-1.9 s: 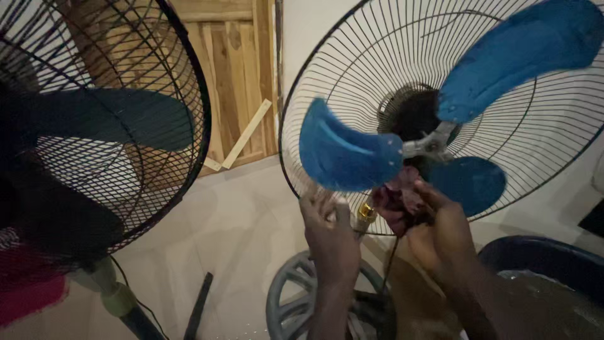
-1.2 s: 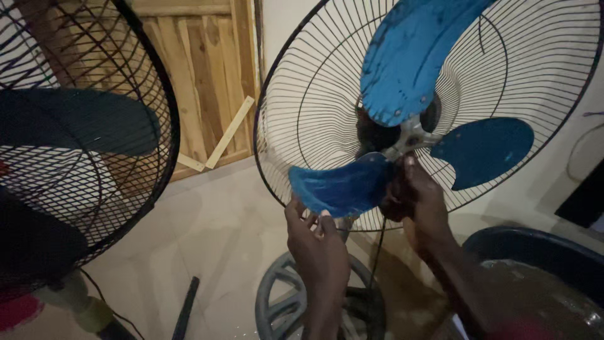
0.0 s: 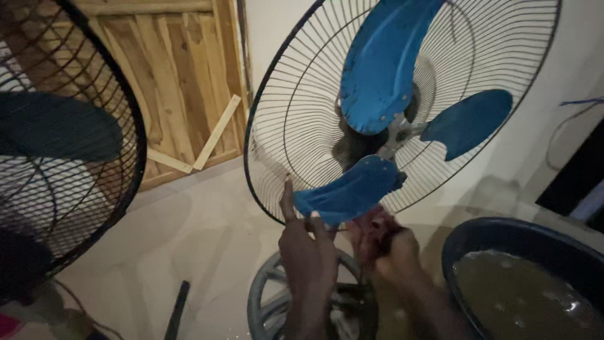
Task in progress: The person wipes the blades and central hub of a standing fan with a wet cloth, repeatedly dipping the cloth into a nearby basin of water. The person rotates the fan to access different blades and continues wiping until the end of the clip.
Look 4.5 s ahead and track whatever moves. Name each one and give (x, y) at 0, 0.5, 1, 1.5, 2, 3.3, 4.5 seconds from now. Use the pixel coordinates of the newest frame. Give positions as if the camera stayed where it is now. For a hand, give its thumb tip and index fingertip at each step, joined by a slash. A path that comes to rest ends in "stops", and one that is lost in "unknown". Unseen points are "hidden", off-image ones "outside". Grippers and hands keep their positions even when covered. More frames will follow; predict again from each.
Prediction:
standing fan with blue blades: (398, 132) (393, 133) (392, 139) (384, 140) (387, 141) (393, 140) (391, 134)
reddish-pink cloth: (374, 232) (400, 193) (338, 209) (328, 211) (351, 246) (409, 165) (421, 191)
left hand: (316, 215)/(283, 179) (316, 225)/(287, 187) (335, 230)/(290, 195) (349, 230)/(312, 205) (340, 229)/(327, 207) (345, 239)/(318, 202) (348, 237)/(319, 199)
right hand: (375, 216)/(372, 210) (409, 169)/(405, 186) (375, 193)/(341, 186) (352, 220)/(326, 210) (358, 238)/(337, 235) (393, 173)/(407, 170) (425, 197)/(420, 201)

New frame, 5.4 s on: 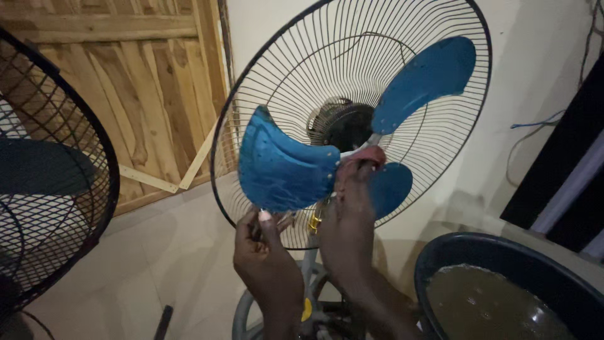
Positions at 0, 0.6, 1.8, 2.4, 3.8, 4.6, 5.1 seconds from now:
reddish-pink cloth: (362, 161) (312, 205) (357, 174) (335, 177) (366, 196) (307, 250) (328, 268)
left hand: (264, 214)/(265, 203) (274, 223)/(284, 226) (267, 228)/(275, 227) (300, 248)/(272, 218) (265, 229)/(269, 221) (282, 239)/(293, 250) (282, 235)/(275, 219)
right hand: (334, 191)/(351, 155) (309, 260)/(306, 217) (332, 223)/(336, 192) (323, 221)/(325, 175) (366, 206)/(364, 192) (315, 249)/(303, 251) (339, 243)/(335, 242)

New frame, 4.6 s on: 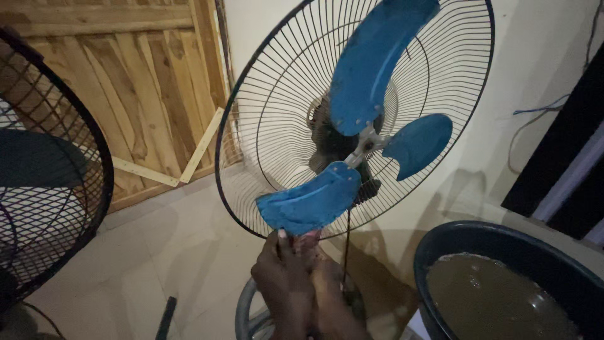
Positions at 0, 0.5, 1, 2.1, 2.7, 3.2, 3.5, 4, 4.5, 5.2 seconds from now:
standing fan with blue blades: (366, 144) (361, 146) (359, 147) (361, 144) (377, 135) (358, 114) (353, 116) (350, 127) (361, 111) (366, 87)
reddish-pink cloth: (307, 243) (328, 261) (316, 249) (392, 123) (321, 134) (367, 104) (351, 77) (349, 116) (345, 49) (324, 165)
left hand: (281, 232)/(293, 243) (282, 228)/(274, 212) (306, 235)/(283, 220) (286, 180)/(261, 150) (296, 175)/(283, 149) (267, 121)/(248, 90) (262, 101)/(256, 99) (261, 93)/(250, 105) (267, 100)/(257, 107) (154, 148)/(226, 134)
right hand: (314, 242)/(303, 244) (339, 235)/(334, 234) (310, 269)/(311, 258) (372, 154)/(388, 120) (315, 188)/(304, 155) (373, 131)/(379, 96) (355, 94)/(350, 68) (339, 86)/(339, 83) (361, 20)/(355, 13) (344, 126)/(321, 124)

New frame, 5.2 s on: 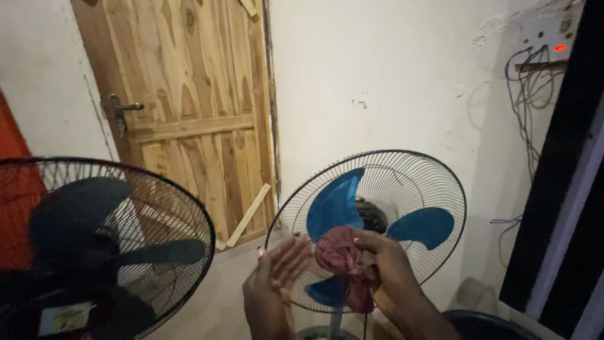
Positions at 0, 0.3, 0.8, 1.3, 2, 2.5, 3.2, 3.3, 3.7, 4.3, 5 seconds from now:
standing fan with blue blades: (366, 223) (366, 223) (366, 242) (366, 239) (371, 240) (368, 243) (373, 241) (375, 241) (373, 238) (368, 234) (366, 239)
reddish-pink cloth: (345, 261) (346, 274) (303, 268) (318, 261) (313, 222) (279, 235) (316, 305) (316, 301) (317, 300) (314, 300) (319, 301)
left hand: (260, 249)/(291, 239) (269, 268)/(286, 252) (301, 244)/(302, 251) (302, 231)/(321, 227) (308, 209)/(322, 212) (261, 221)/(279, 212) (304, 265)/(289, 248) (307, 257)/(293, 239) (303, 251)/(312, 238) (299, 252)/(298, 235) (303, 254)/(301, 237)
right hand: (358, 239)/(345, 233) (354, 249)/(342, 246) (364, 204)/(368, 196) (345, 222)/(348, 212) (355, 238)/(344, 213) (349, 219)/(345, 207) (356, 268)/(352, 220) (343, 268)/(332, 212) (331, 275)/(321, 232) (357, 229)/(360, 244) (389, 180)/(361, 183)

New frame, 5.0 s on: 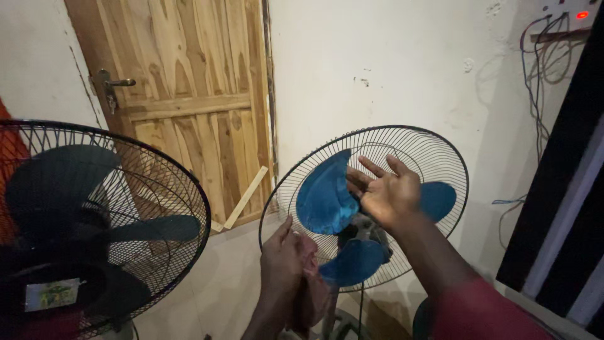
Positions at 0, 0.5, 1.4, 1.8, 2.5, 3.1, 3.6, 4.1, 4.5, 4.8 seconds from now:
standing fan with blue blades: (361, 219) (373, 212) (369, 213) (368, 215) (376, 216) (365, 215) (362, 214) (361, 211) (367, 208) (367, 209)
reddish-pink cloth: (310, 281) (365, 246) (368, 207) (367, 206) (431, 174) (366, 215) (362, 202) (351, 207) (348, 213) (350, 215)
left hand: (294, 234)/(293, 216) (345, 216)/(340, 217) (326, 225)/(321, 220) (328, 224)/(321, 223) (333, 229)/(331, 231) (305, 243)/(307, 248) (311, 236)/(308, 233) (312, 254)/(310, 248) (319, 271)/(319, 283) (290, 287)/(276, 302)
right hand: (387, 157)/(357, 161) (358, 253)/(351, 233) (348, 215)/(342, 204) (357, 216)/(354, 204) (432, 164)/(462, 144) (374, 203)/(370, 212) (367, 202)/(372, 196) (355, 220)/(348, 206) (358, 234)/(351, 217) (361, 242)/(350, 213)

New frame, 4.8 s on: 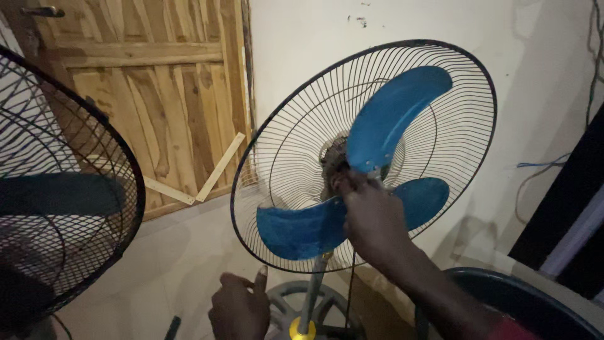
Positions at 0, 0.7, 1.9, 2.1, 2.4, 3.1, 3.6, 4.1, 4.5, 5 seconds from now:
reddish-pink cloth: (340, 181) (337, 194) (396, 169) (395, 168) (390, 171) (377, 203) (382, 167) (355, 164) (350, 157) (369, 176)
left hand: (264, 272)/(247, 291) (255, 255)/(254, 260) (252, 252)/(244, 256) (252, 255)/(246, 258) (253, 252)/(249, 258) (250, 258)/(248, 262) stops
right hand: (354, 215)/(340, 178) (350, 222)/(352, 210) (390, 168)/(394, 150) (378, 169)/(393, 152) (378, 167)/(387, 162) (388, 181)/(379, 179) (371, 177)/(367, 163) (356, 194)/(356, 179) (350, 192)/(350, 177) (365, 176)/(363, 159)

